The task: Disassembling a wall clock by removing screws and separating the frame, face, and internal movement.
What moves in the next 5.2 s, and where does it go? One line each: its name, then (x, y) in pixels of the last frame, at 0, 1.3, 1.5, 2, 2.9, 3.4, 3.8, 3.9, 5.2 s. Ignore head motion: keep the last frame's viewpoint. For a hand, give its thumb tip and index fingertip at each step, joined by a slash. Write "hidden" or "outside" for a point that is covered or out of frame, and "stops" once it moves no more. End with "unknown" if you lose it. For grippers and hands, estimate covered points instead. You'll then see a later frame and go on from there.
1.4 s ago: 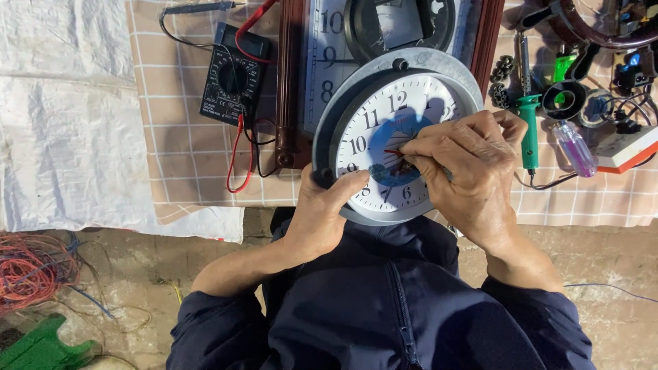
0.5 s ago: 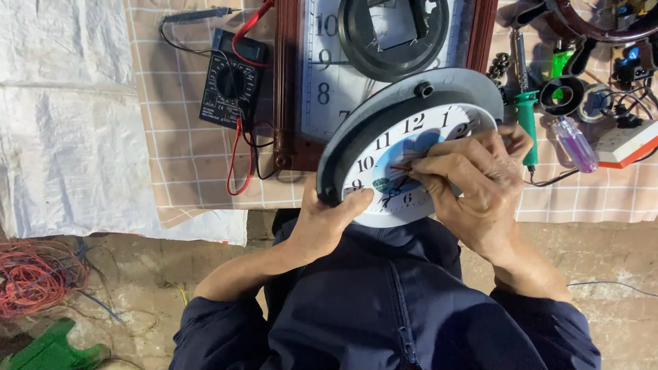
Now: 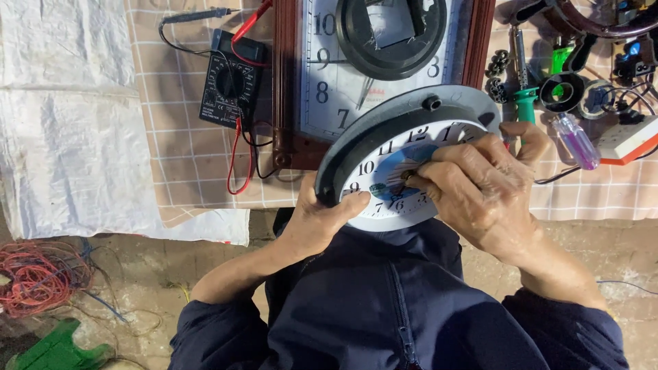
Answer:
round grey wall clock with white and blue face: (408, 161) (403, 137) (405, 120) (408, 130) (403, 114) (403, 79) (408, 70) (406, 70) (395, 62)
left hand: (368, 196)/(345, 208) (371, 185)/(363, 187) (375, 172)/(378, 154) (362, 180)/(373, 177) (381, 151)/(373, 133) (374, 90)/(376, 82) (376, 83)/(355, 69) (377, 82)/(371, 65) (346, 59)/(328, 2)
right hand: (408, 163)/(420, 171) (392, 146)/(435, 157) (403, 135)/(424, 145) (423, 127)/(435, 139) (414, 105)/(418, 114) (407, 75)/(413, 80) (409, 69)/(416, 72) (411, 62)/(420, 66) (399, 53)/(405, 54)

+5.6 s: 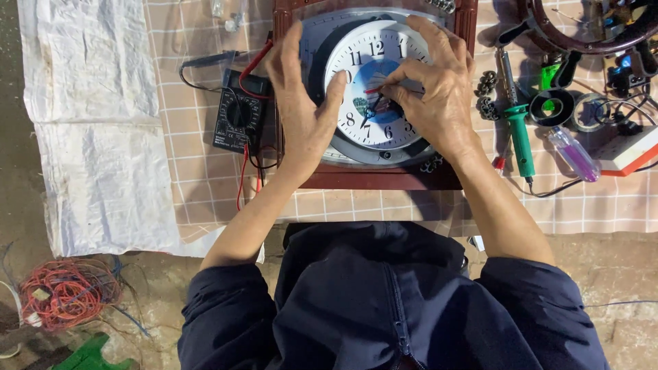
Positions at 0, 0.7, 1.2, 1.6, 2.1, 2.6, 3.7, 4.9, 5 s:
round grey wall clock with white and blue face: (380, 89) (383, 86) (393, 91) (404, 108) (430, 156) (439, 197) (440, 195) (432, 167) (430, 167)
left hand: (342, 73)/(297, 28) (357, 76)/(350, 65) (366, 110)/(370, 86) (372, 166)/(376, 104) (394, 223)/(391, 161) (394, 238)/(416, 172) (407, 241)/(422, 174) (399, 207)/(402, 174) (398, 207)/(400, 176)
right hand: (383, 87)/(386, 83) (387, 82)/(392, 76) (401, 90)/(404, 91) (412, 120)/(415, 118) (452, 194)/(435, 162) (452, 203)/(451, 196) (507, 177)/(520, 172) (448, 183)/(437, 180) (444, 182)/(438, 177)

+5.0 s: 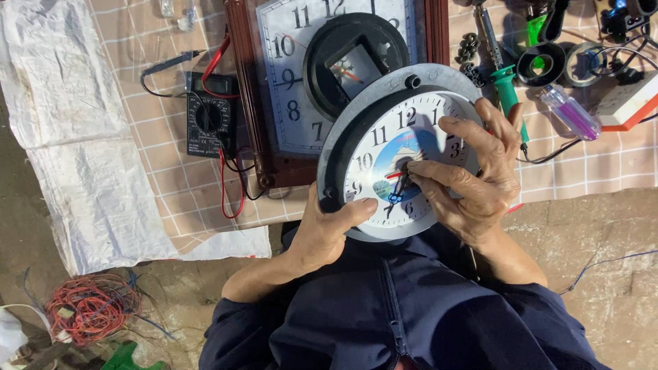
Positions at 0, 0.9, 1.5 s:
round grey wall clock with white and blue face: (403, 155) (397, 149) (362, 103)
left hand: (374, 202)/(375, 167) (372, 200)/(369, 164) (336, 154)/(338, 137)
right hand: (418, 170)/(413, 165) (419, 169)/(419, 162) (368, 106)/(367, 105)

